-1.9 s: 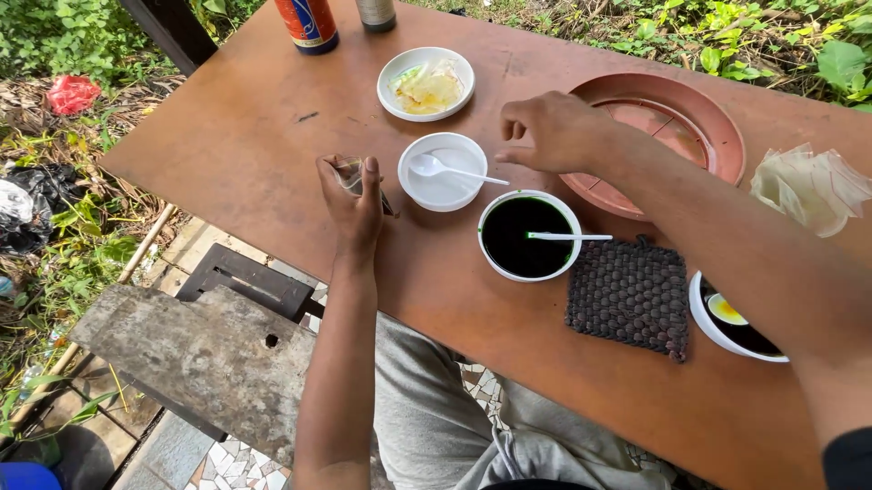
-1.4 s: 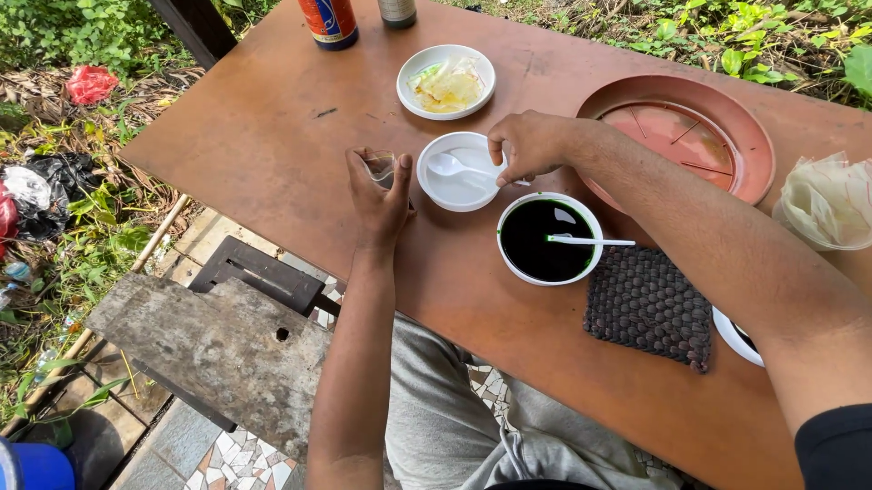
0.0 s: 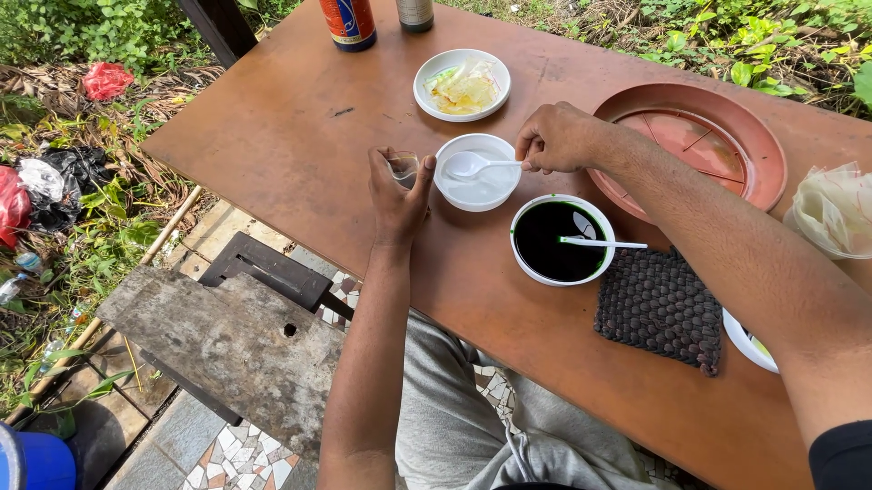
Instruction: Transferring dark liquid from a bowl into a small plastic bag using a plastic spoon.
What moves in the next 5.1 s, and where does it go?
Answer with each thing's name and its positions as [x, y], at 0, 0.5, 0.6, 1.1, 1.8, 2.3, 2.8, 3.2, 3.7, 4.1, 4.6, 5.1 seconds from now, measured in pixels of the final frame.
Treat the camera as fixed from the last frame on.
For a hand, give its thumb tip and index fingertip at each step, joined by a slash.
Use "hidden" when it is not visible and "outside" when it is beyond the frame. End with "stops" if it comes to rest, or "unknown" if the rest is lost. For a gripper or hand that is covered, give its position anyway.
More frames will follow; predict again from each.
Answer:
small white plastic spoon: [482, 165] [482, 164] [482, 162] [483, 157] [455, 125] [433, 139] [429, 141] [423, 144] [414, 148] [482, 111] [506, 168] [506, 168]
small zip bag with dark liquid: [405, 170] [404, 169] [404, 169] [405, 170] [408, 171] [408, 170] [406, 171] [405, 170] [405, 169] [400, 169] [399, 170] [478, 146]
left hand: [430, 156]/[398, 159] [430, 156]/[395, 157] [432, 157]/[395, 157] [434, 159]/[397, 160] [442, 163]/[402, 161] [440, 164]/[399, 163] [439, 163]/[398, 164] [437, 162]/[398, 163] [436, 161]/[398, 162] [432, 160]/[395, 161] [430, 160]/[392, 161] [520, 139]/[476, 134]
right hand: [529, 168]/[523, 167] [526, 168]/[521, 166] [526, 166]/[521, 165] [530, 162]/[525, 162] [508, 131]/[505, 127] [486, 139]/[481, 136] [481, 140]/[476, 133] [505, 130]/[496, 147] [499, 139]/[489, 164] [528, 110]/[529, 110] [539, 149]/[539, 132] [736, 203]/[752, 156]

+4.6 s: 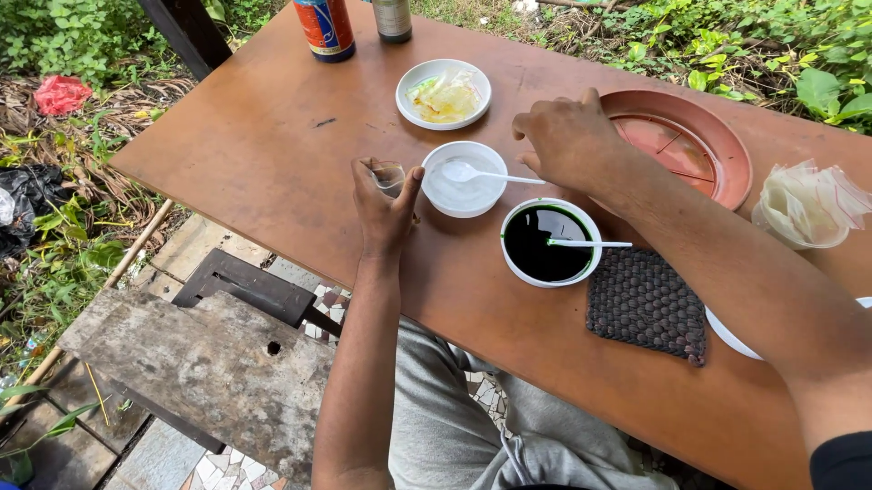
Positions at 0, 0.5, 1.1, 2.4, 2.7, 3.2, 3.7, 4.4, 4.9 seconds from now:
small zip bag with dark liquid: [388, 178] [472, 152] outside [823, 171] [785, 174] [707, 182] [692, 186] [680, 211] [708, 212]
left hand: [419, 167]/[380, 169] [513, 144]/[469, 140] outside/[871, 86] [843, 129]/[812, 154] [786, 160]/[767, 163] [688, 165]/[694, 170] [679, 165]/[689, 168] [649, 214]/[653, 216] [702, 226]/[664, 201]
right hand: [525, 154]/[525, 138] [719, 199]/[732, 154] outside [857, 155]/[837, 141] [807, 145]/[805, 150] [741, 173]/[749, 172] [725, 180]/[726, 179] [712, 217]/[712, 217] [857, 189]/[831, 194]

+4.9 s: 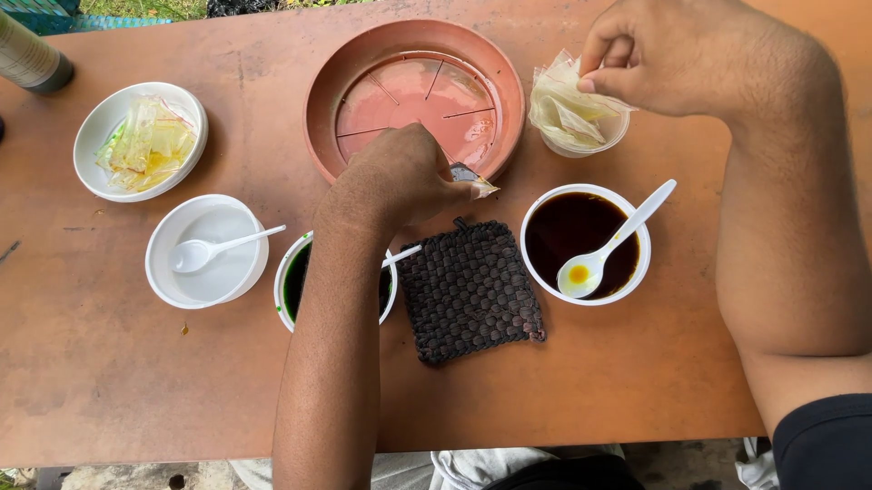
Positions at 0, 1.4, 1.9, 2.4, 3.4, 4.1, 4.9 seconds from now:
small zip bag with dark liquid: [471, 181] [468, 192] [471, 191] [472, 192] [474, 191] [455, 191] [455, 191]
small clear zip bag: hidden hidden hidden hidden hidden [583, 79] [524, 61]
left hand: [479, 195]/[413, 197] [473, 167]/[447, 178] [473, 168]/[449, 176] [476, 170]/[450, 172] [490, 168]/[440, 193] [528, 118]/[473, 47] [421, 23]/[360, 12]
right hand: [610, 79]/[592, 92] [559, 97]/[585, 80] [606, 91]/[570, 84] [565, 90]/[582, 99] [586, 105]/[555, 111] [569, 44]/[575, 73] [586, 51]/[592, 64]

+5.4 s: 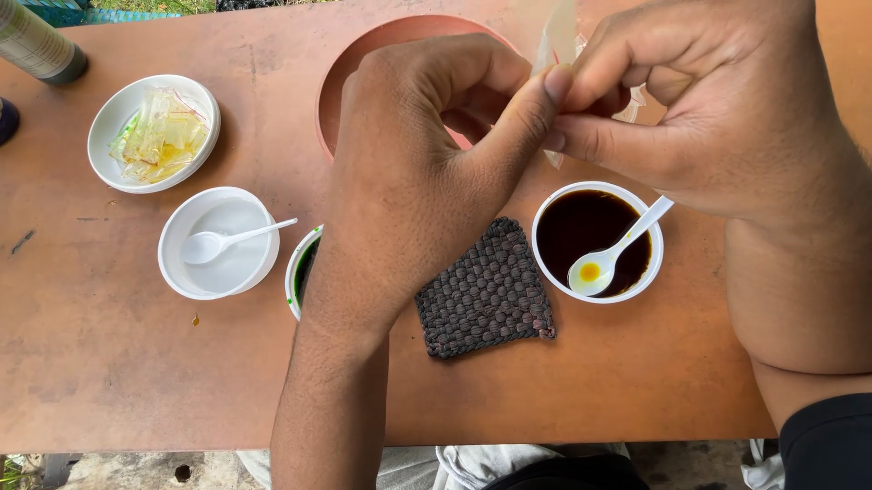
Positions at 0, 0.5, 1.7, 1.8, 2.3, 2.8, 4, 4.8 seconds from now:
small clear zip bag: [556, 61] [519, 54] [534, 64] [535, 63] [514, 64] [521, 65] [629, 156] [545, 263]
left hand: [558, 72]/[537, 137] [566, 82]/[515, 150] [523, 102]/[501, 107] [511, 91]/[490, 116] [503, 101]/[484, 131] [543, 118]/[484, 110] [678, 192]/[628, 123] [581, 292]/[537, 245]
right hand: [525, 127]/[570, 121] [536, 113]/[574, 103] [557, 70]/[589, 92] [576, 75]/[592, 89] [553, 59]/[560, 43] [569, 78]/[610, 110] [606, 175]/[555, 50] [639, 217]/[648, 179]

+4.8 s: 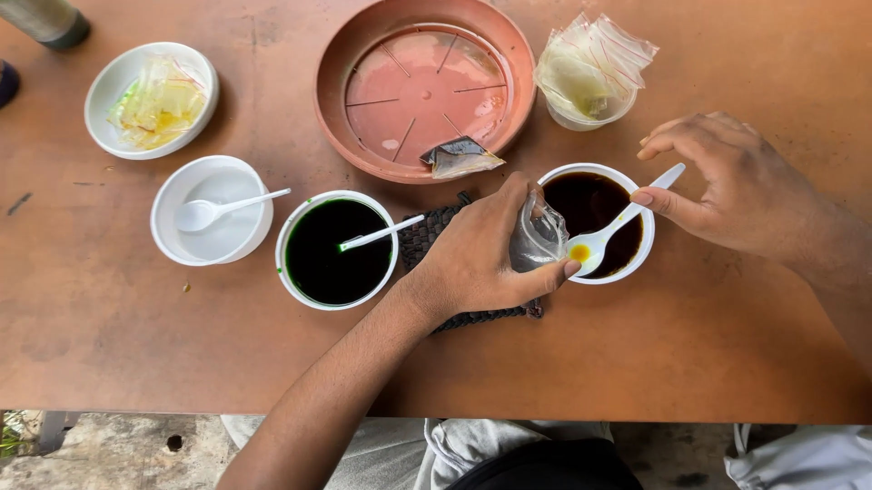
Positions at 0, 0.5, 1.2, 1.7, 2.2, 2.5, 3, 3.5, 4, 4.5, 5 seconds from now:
small clear zip bag: [538, 237] [534, 248] [527, 227] [526, 231] [521, 229] stops
yellow-stained white plastic spoon: [613, 227] [634, 218] [609, 189] [615, 181] [613, 181] [612, 181] [617, 180] [609, 163] [579, 183] [581, 200] [619, 155]
left hand: [572, 266]/[531, 219] [575, 281]/[525, 231] [568, 253]/[514, 207] [560, 267]/[516, 203] [555, 258]/[517, 203] [557, 261]/[513, 209] [556, 254]/[518, 210] [557, 254]/[513, 210] [557, 255]/[517, 209] [555, 257]/[518, 211] [556, 253]/[510, 212]
right hand: [636, 197]/[648, 159] [667, 192]/[674, 181] [684, 141]/[656, 161] [707, 136]/[675, 162] [710, 136]/[678, 161] [711, 136]/[680, 162] [714, 111]/[688, 146] [718, 73]/[689, 117] [655, 167]/[644, 166] [668, 203]/[640, 182] [688, 74]/[666, 111]

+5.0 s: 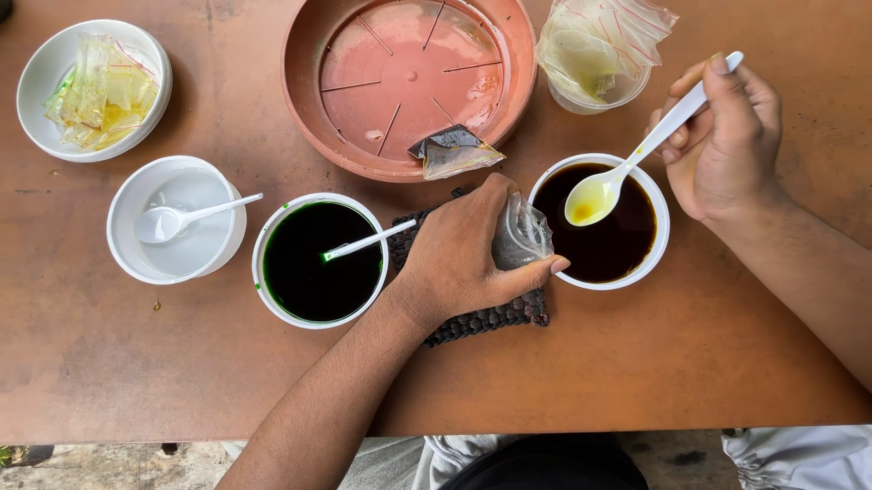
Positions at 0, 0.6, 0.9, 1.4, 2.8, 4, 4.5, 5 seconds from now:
yellow-stained white plastic spoon: [636, 157] [628, 167] [626, 174] [627, 177] [628, 180] [635, 146] [615, 156] [612, 175]
right hand: [711, 55]/[683, 98] [690, 70]/[660, 114] [680, 75]/[653, 120] [673, 82]/[650, 124] [734, 106]/[695, 132] [716, 41]/[681, 87] [678, 64]/[646, 105] [657, 82]/[628, 125]

